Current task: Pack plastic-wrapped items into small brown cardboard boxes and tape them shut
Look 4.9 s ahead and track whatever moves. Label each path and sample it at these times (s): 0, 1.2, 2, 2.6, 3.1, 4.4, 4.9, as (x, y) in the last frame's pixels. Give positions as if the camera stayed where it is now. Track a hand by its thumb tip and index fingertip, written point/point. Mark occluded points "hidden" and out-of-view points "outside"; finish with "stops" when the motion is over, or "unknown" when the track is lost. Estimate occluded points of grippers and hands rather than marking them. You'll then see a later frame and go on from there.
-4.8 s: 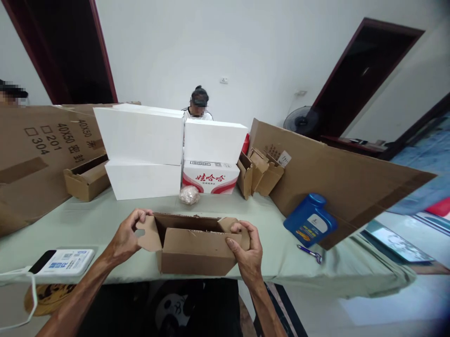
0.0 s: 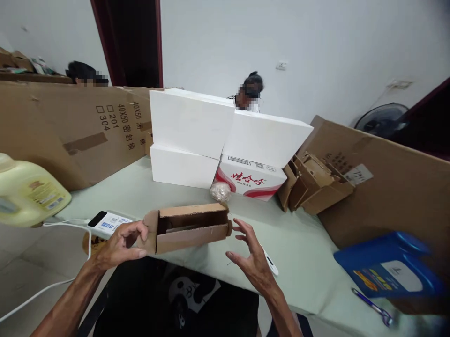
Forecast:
small brown cardboard box: (190, 228) (192, 221) (193, 233) (192, 234) (189, 234) (197, 247) (199, 234)
left hand: (144, 249)/(140, 242) (156, 220)/(164, 206) (160, 242)/(167, 208) (159, 234)/(163, 202) unknown
right hand: (227, 247)/(234, 219) (230, 240)/(226, 232) (233, 246)/(232, 234) (228, 255)/(239, 225) (213, 255)/(220, 217) (241, 221)/(229, 228) (232, 217)/(226, 217)

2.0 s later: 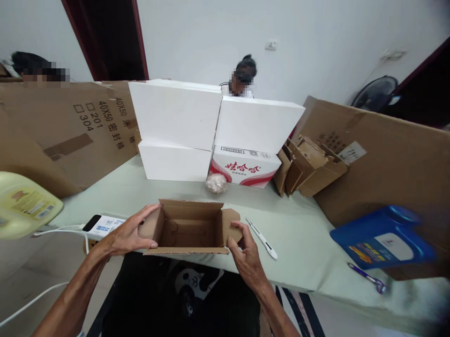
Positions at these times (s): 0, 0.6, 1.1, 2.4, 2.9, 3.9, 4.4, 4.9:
small brown cardboard box: (190, 227) (188, 228) (186, 228) (194, 240) (195, 228) (197, 233) (198, 234) (200, 243)
strip of clear tape: hidden hidden hidden (203, 235) hidden hidden hidden (223, 193)
right hand: (231, 236)/(229, 224) (226, 245)/(236, 215) (211, 247)/(216, 209) (237, 211)/(226, 218) (226, 207)/(221, 208) (213, 219)/(207, 221) (211, 215)/(210, 221) (232, 187)/(233, 191)

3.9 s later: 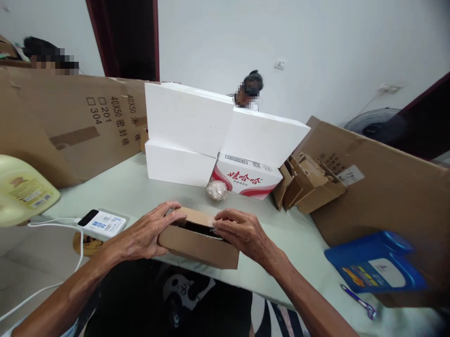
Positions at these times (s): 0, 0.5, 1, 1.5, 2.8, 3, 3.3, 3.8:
small brown cardboard box: (198, 240) (200, 241) (200, 250) (199, 255) (199, 249) (200, 250) (200, 250) (207, 248)
strip of clear tape: hidden hidden (227, 201) (224, 186) hidden hidden hidden hidden
left hand: (164, 244)/(188, 217) (166, 248)/(189, 220) (157, 257)/(184, 231) (154, 260)/(182, 234) (164, 277)/(181, 229) (161, 281)/(188, 225) (151, 291)/(187, 233) (162, 288)/(172, 222)
right hand: (216, 228)/(209, 229) (216, 223)/(214, 229) (237, 197)/(236, 200) (229, 185)/(228, 188) (248, 244)/(237, 243) (217, 280)/(211, 250) (217, 289)/(215, 246) (252, 276)/(261, 239)

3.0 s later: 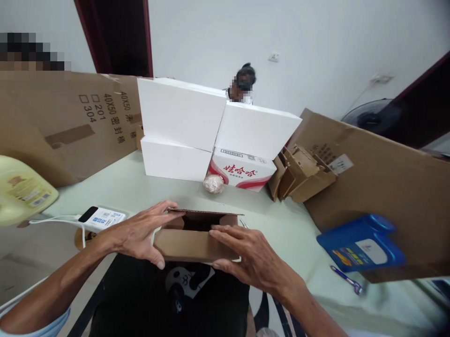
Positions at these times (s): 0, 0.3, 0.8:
left hand: (162, 267)/(185, 215) (153, 276)/(185, 222) (163, 273)/(171, 213)
right hand: (213, 262)/(208, 236) (214, 271)/(211, 233) (246, 257)/(254, 224)

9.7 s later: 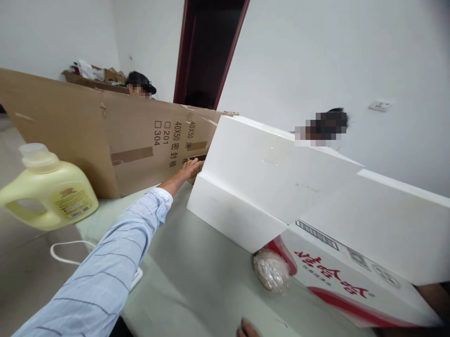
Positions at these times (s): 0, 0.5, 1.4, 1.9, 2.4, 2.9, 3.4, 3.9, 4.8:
small brown cardboard box: (198, 169) (173, 185) outside outside outside outside outside outside outside
left hand: (202, 170)/(202, 165) (175, 182)/(171, 175) outside outside (243, 319)/(258, 324) outside/(227, 319) outside outside/(192, 323) outside

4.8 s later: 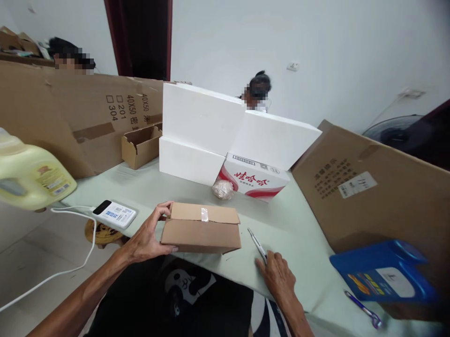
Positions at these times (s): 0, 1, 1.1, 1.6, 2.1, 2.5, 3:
white utility knife: (259, 248) (234, 230) (233, 230) (231, 229) (269, 223) (252, 245) (273, 265)
left hand: (174, 245)/(171, 217) (170, 252)/(172, 226) (170, 253)/(172, 226) (170, 253)/(173, 227) (167, 253)/(168, 224) (166, 253)/(175, 221) (163, 249)/(175, 221)
right hand: (260, 256)/(263, 257) (244, 234)/(245, 236) (243, 234)/(244, 235) (240, 231)/(241, 232) (269, 232)/(267, 228) (259, 245)/(258, 242) (221, 236)/(220, 221)

